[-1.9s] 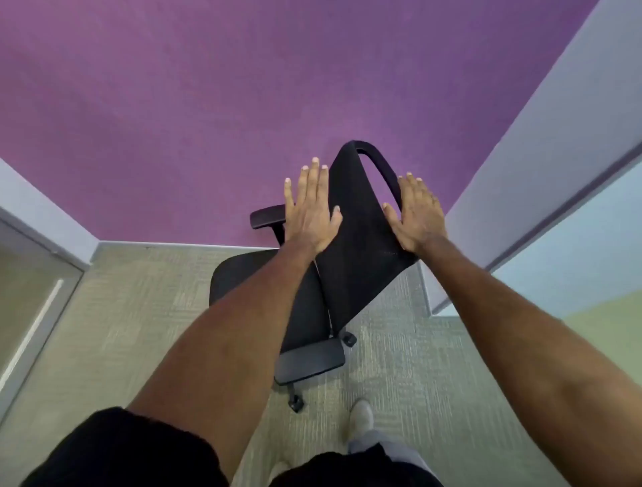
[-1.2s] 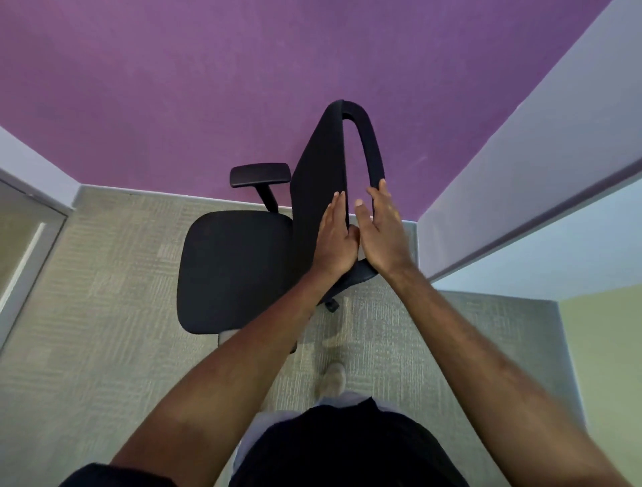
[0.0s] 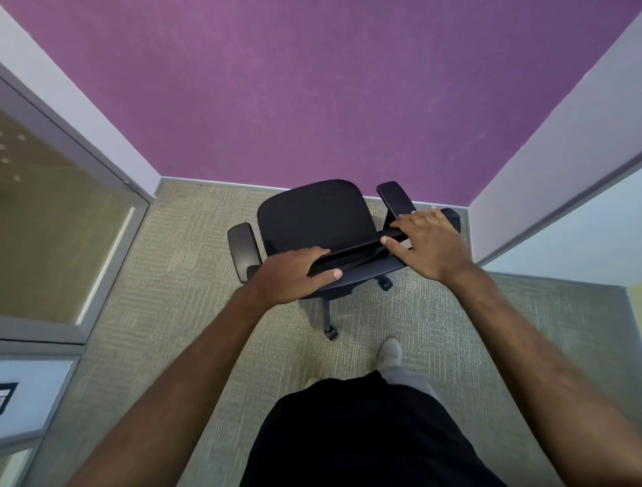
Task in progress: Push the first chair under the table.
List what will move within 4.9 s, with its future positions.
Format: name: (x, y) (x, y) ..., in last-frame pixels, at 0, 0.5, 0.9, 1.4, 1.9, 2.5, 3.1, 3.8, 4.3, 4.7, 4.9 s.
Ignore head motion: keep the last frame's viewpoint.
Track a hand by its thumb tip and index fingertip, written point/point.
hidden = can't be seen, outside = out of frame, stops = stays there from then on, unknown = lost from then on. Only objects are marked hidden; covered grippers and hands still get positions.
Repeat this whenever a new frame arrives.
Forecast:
black office chair: (336, 249) (304, 270) (302, 295) (300, 380) (324, 432) (385, 391) (499, 391) outside outside outside outside
left hand: (336, 275)/(324, 252) (293, 295)/(264, 259) (287, 322)/(259, 278) (268, 426)/(249, 361) (308, 474)/(284, 395) (353, 426)/(356, 351) (471, 401)/(478, 337) outside outside outside outside
right hand: (384, 239)/(394, 224) (329, 300)/(357, 255) (319, 328)/(357, 283) (306, 445)/(355, 391) (374, 466)/(395, 464) (434, 458)/(440, 470) (505, 443)/(546, 458) outside outside outside outside

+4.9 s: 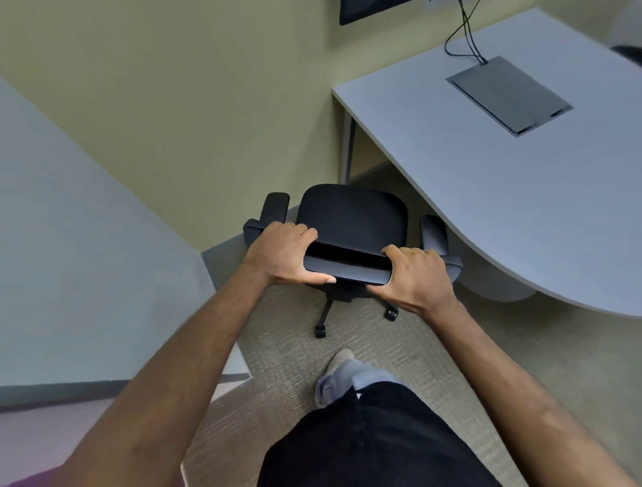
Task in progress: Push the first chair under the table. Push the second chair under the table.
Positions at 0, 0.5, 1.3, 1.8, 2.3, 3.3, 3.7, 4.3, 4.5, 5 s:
black office chair: (349, 253) (342, 201) (351, 133) (360, 118) (358, 108) (358, 120) (372, 174) (372, 174) (372, 174) hidden
left hand: (333, 280)/(303, 247) (309, 214)/(305, 182) (335, 127)/(343, 109) (348, 106)/(355, 92) (349, 95)/(358, 82) (349, 105)/(363, 91) (393, 183)/(419, 160) (518, 339)/(554, 324) (581, 369)/(624, 358) outside
right hand: (362, 282)/(388, 257) (332, 224)/(368, 220) (351, 139)/(383, 148) (363, 122)/(392, 132) (362, 111)/(390, 119) (377, 137)/(402, 129) (400, 240)/(428, 231) (535, 435)/(579, 443) (608, 479)/outside outside

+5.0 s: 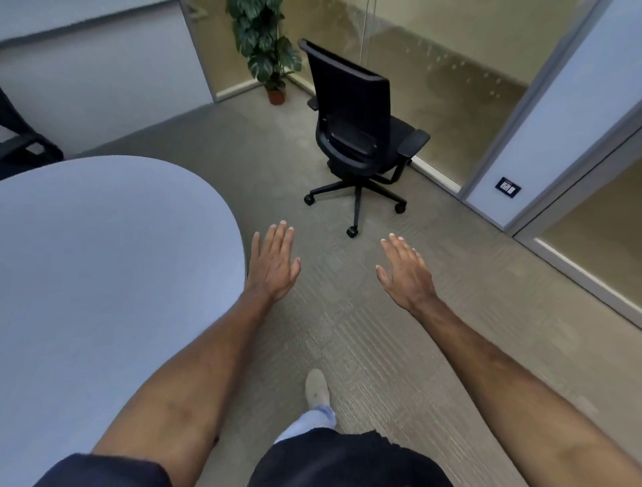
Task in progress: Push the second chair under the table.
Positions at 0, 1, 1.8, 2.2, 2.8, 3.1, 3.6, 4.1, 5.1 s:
black office chair: (361, 136) (361, 136) (354, 143) (362, 143) (373, 138) (374, 136) (362, 133) (328, 138) (287, 177)
left hand: (296, 256)/(286, 227) (320, 86)/(312, 65) (334, 74)/(336, 55) (334, 66)/(336, 57) (362, 64)/(346, 62) (373, 62)/(354, 62) (378, 60)/(352, 67) (356, 67)/(328, 75) (358, 95)/(339, 115)
right hand: (381, 265)/(389, 238) (367, 91)/(376, 74) (347, 76)/(362, 73) (364, 74)/(372, 70) (389, 61)/(394, 60) (402, 61)/(402, 59) (405, 59)/(401, 56) (381, 59)/(372, 55) (359, 81)/(339, 80)

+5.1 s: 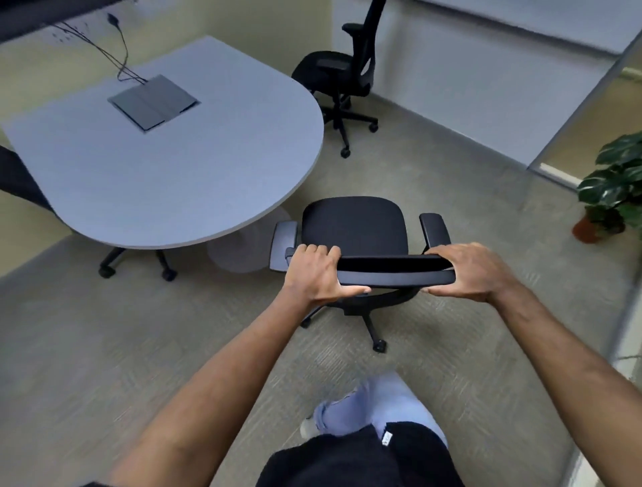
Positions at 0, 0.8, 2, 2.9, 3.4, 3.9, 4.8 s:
black office chair: (366, 263) (375, 279) (335, 259) (324, 255) (321, 260) (311, 253) (289, 223)
left hand: (366, 289)/(324, 269) (387, 310)/(332, 307) (348, 286)/(297, 285) (343, 285)/(293, 286) (343, 292)/(292, 293) (323, 280)/(276, 282) (284, 231)/(244, 238)
right hand: (422, 290)/(423, 260) (434, 283)/(414, 253) (390, 253)/(372, 226) (389, 254)/(369, 232) (392, 260)/(375, 236) (372, 246)/(356, 225) (326, 206)/(314, 188)

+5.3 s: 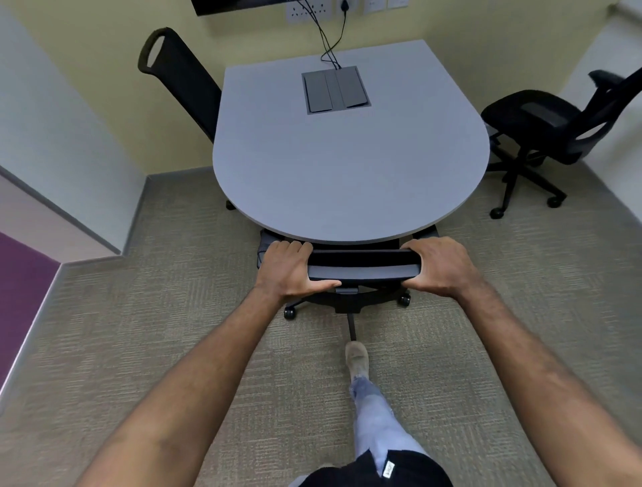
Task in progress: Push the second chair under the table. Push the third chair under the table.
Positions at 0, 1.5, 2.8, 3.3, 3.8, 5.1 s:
black office chair: (356, 273) (600, 87) stops
black office chair: (552, 125) (552, 125) (552, 125) (552, 125) outside outside
left hand: (338, 281)/(302, 262) (514, 341)/(495, 301) outside outside outside outside
right hand: (400, 280)/(402, 254) (583, 360)/(588, 325) outside outside outside outside

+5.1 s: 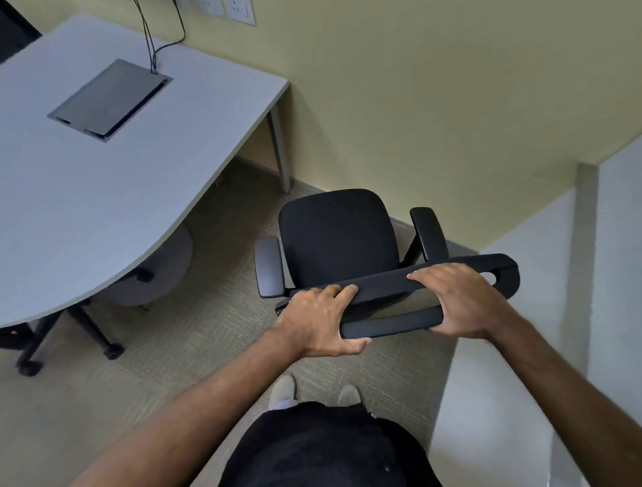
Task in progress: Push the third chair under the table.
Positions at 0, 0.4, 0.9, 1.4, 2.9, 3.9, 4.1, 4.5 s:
black office chair: (366, 279) (338, 241) (291, 191) (254, 163) (251, 137) (240, 116) stops
left hand: (365, 337)/(351, 282) (335, 274)/(308, 239) (307, 216)/(269, 209) (275, 177)/(238, 179) (254, 147)/(217, 156) (239, 113)/(207, 129) (239, 110)/(208, 127) (241, 109)/(210, 124)
right hand: (420, 324)/(411, 277) (373, 263)/(367, 226) (333, 202)/(326, 182) (297, 162)/(291, 149) (273, 136)/(257, 121) (261, 106)/(246, 96) (259, 102)/(243, 91) (259, 97)/(243, 86)

